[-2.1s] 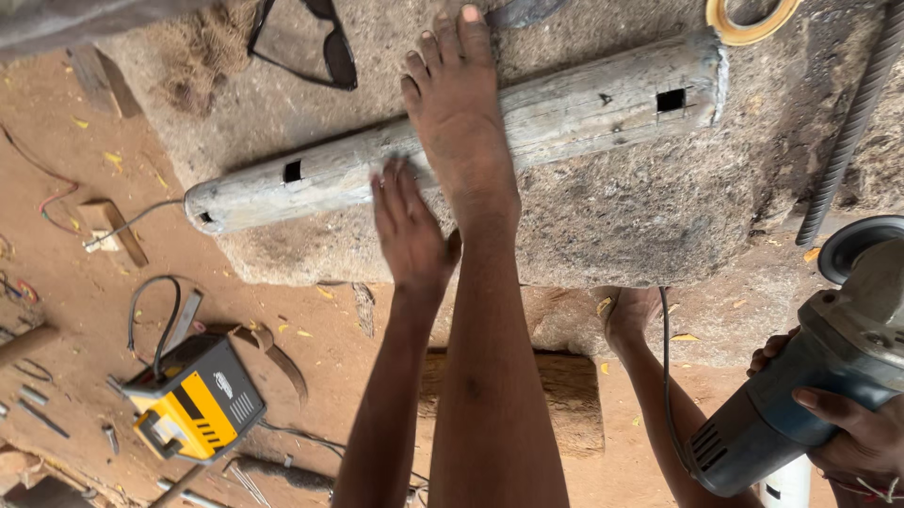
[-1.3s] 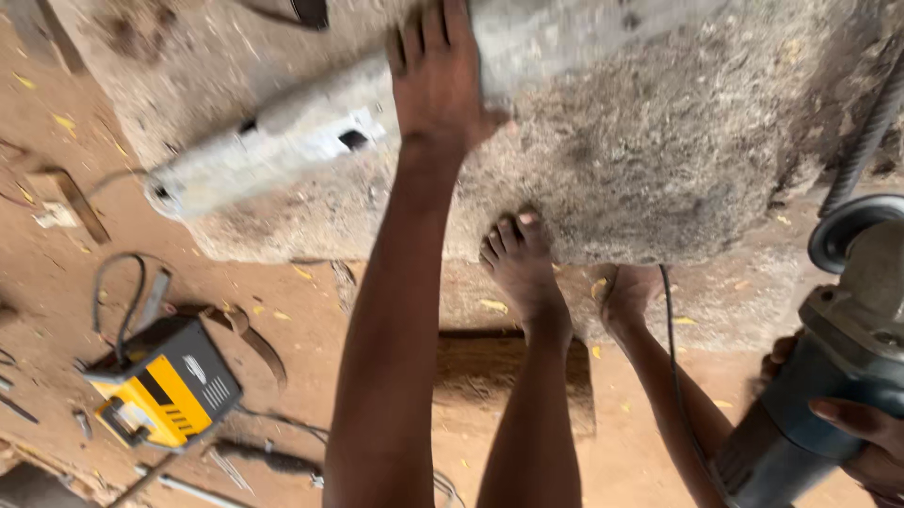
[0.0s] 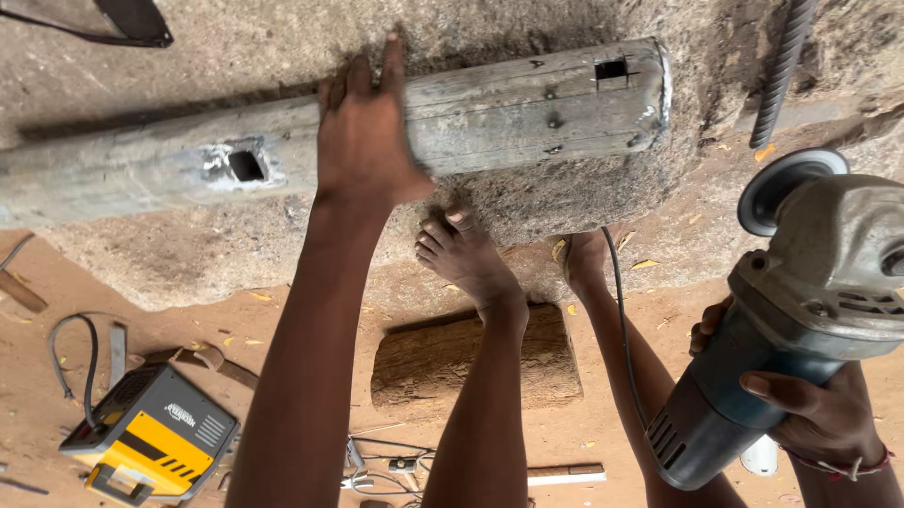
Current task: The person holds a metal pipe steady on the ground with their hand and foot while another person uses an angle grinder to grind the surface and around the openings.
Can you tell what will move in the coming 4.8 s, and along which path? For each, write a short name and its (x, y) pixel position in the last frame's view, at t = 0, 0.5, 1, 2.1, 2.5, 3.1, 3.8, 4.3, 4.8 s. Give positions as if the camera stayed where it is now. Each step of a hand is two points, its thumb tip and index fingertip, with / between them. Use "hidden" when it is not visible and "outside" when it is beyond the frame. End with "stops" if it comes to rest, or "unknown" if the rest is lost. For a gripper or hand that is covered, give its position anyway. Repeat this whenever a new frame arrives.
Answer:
grey metal pipe with square holes: (318, 144) (344, 147) (337, 136) (338, 151) stops
blue and grey angle grinder: (777, 327) (768, 328) (812, 345) (781, 336) (770, 283) (716, 241) (732, 205) (727, 192) (683, 193)
left hand: (408, 187)/(388, 55) (443, 169)/(410, 59) (456, 169)/(356, 42) (393, 47)/outside outside (366, 53)/outside (376, 64)/outside (383, 71)/outside (398, 72)/outside
right hand: (740, 385)/(748, 294) (726, 381)/(725, 288) (763, 394)/(766, 283) (748, 372)/(742, 281) (718, 343)/(697, 260) (677, 299)/(663, 225) (715, 258)/(675, 202) (707, 243)/(670, 191) (666, 254)/(634, 200)

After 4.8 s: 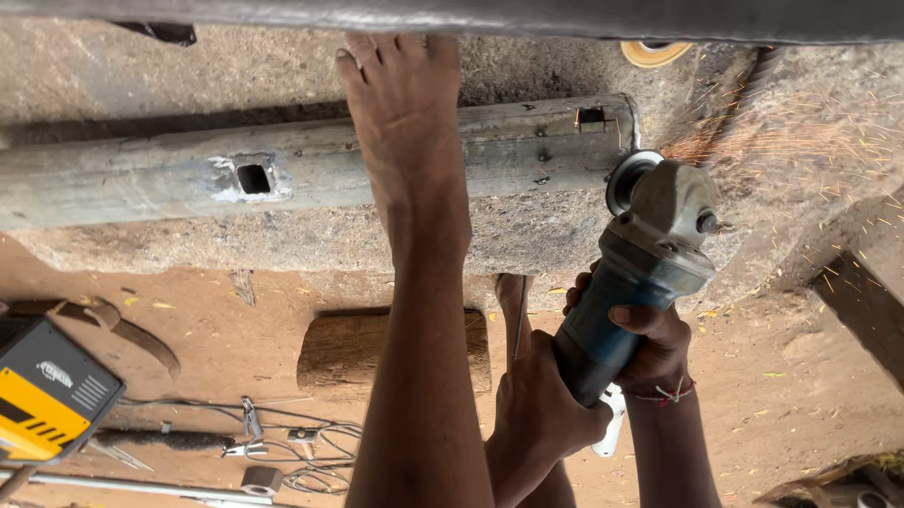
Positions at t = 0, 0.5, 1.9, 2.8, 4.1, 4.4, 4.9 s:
blue and grey angle grinder: (638, 277) (632, 273) (672, 278) (628, 273) (630, 253) (637, 271) (638, 278)
left hand: (429, 118)/(422, 28) (428, 122)/(411, 40) (604, 398)/(564, 346) (449, 101)/(449, 38) (506, 284)/(485, 230) (586, 391)/(550, 348) (612, 399)/(550, 329)
right hand: (617, 316)/(597, 265) (608, 317)/(590, 256) (650, 324)/(629, 259) (596, 312)/(594, 263) (601, 291)/(587, 264) (610, 306)/(601, 264) (607, 308)/(605, 243)

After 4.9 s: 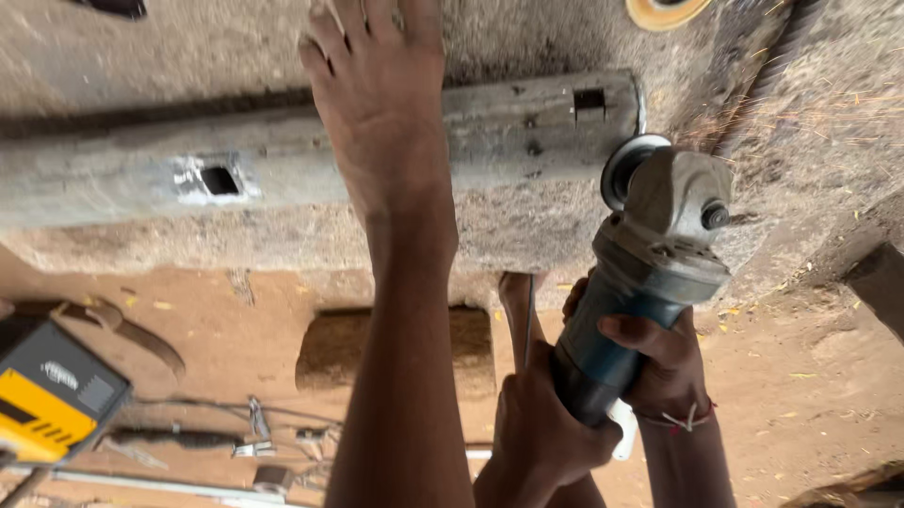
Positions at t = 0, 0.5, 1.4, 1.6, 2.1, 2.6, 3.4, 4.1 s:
blue and grey angle grinder: (643, 285) (658, 269) (644, 274) (649, 262) (673, 233) (715, 273) (710, 265) (698, 311)
left hand: (614, 421)/(545, 339) (611, 415)/(556, 346) (602, 414)/(555, 352) (602, 399)/(553, 341) (425, 26)/outside outside (511, 13)/outside outside
right hand: (606, 324)/(604, 246) (610, 306)/(618, 237) (611, 310)/(614, 224) (611, 300)/(612, 236) (638, 278)/(619, 242) (659, 321)/(660, 236) (657, 300)/(638, 242) (664, 346)/(681, 270)

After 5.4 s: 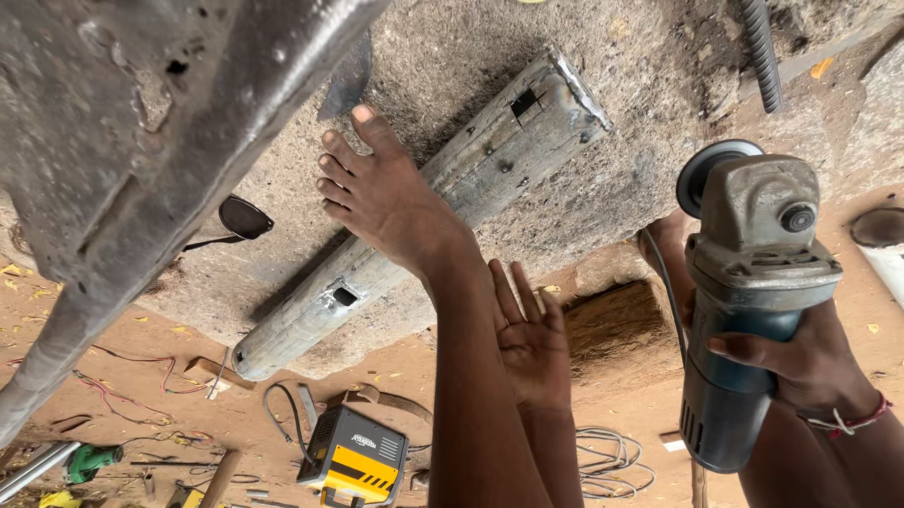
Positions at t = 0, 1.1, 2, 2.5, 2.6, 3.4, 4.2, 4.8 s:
blue and grey angle grinder: (753, 303) (650, 252) (678, 193) (684, 183) (682, 170) (683, 170) (693, 182) (689, 169)
left hand: (379, 172)/(346, 107) (364, 136)/(337, 88) (365, 148)/(363, 136) (396, 138)/(390, 124) (368, 114)/(345, 115) (372, 116)/(360, 95) (384, 150)/(364, 98) (371, 115)/(343, 112)
right hand: (719, 348)/(725, 262) (646, 293)/(625, 217) (671, 216)/(652, 191) (668, 214)/(643, 172) (673, 207)/(643, 178) (668, 191)/(637, 180) (675, 207)/(639, 182) (666, 195)/(634, 195)

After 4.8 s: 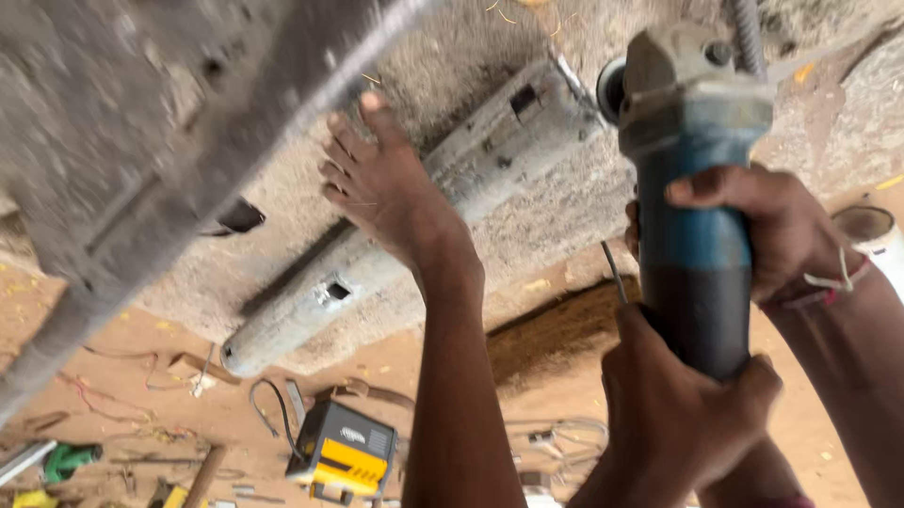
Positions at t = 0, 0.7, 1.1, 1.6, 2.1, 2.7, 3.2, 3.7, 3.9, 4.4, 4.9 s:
blue and grey angle grinder: (695, 169) (688, 235) (648, 250) (623, 245) (617, 232) (616, 236) (608, 238) (606, 240) (606, 239) (604, 240) (619, 246)
left hand: (366, 118)/(333, 114) (361, 102)/(313, 114) (366, 184)/(342, 92) (381, 193)/(351, 102) (355, 116)/(314, 128) (357, 114)/(324, 122) (370, 194)/(351, 106) (373, 183)/(349, 110) (368, 175)/(346, 107) (369, 169)/(351, 96) (367, 176)/(346, 111)
right hand: (673, 196)/(636, 195) (672, 272)/(636, 232) (638, 308)/(609, 240) (602, 304)/(587, 237) (596, 292)/(581, 223) (596, 296)/(574, 225) (591, 299)/(567, 225) (593, 299)/(569, 221) (589, 299)/(565, 224) (591, 304)/(558, 231) (608, 309)/(576, 243)

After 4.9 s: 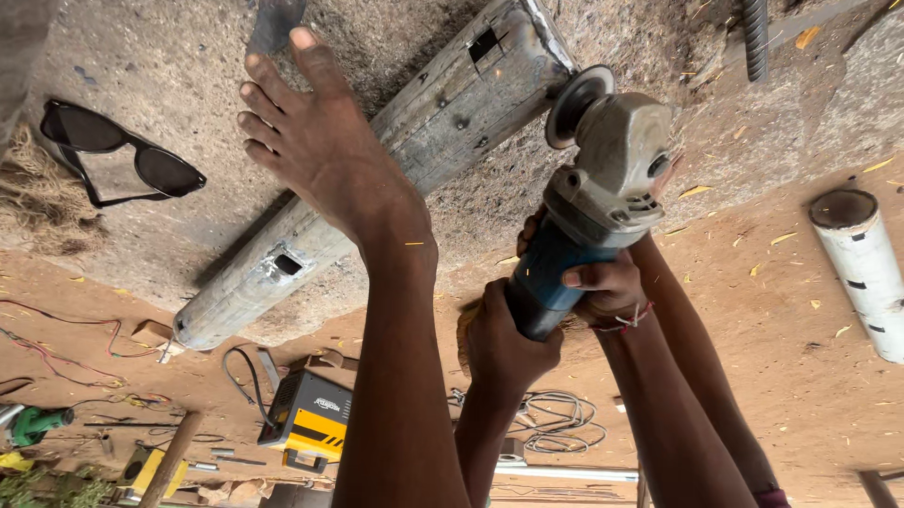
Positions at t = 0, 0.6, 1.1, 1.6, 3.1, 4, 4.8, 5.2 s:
blue and grey angle grinder: (590, 214) (602, 220) (591, 213) (563, 220) (544, 209) (580, 230) (570, 220) (581, 232)
left hand: (317, 122)/(287, 38) (314, 127)/(280, 38) (322, 125)/(276, 23) (312, 84)/(268, 33) (303, 122)/(279, 31) (293, 94)/(243, 24) (306, 126)/(261, 38) (302, 111)/(254, 63)
right hand: (573, 284)/(546, 210) (549, 275)/(569, 210) (537, 266)/(554, 198) (517, 268)/(528, 207) (507, 273)/(513, 196) (543, 287)/(548, 224) (523, 280)/(525, 214) (540, 284)/(546, 226)

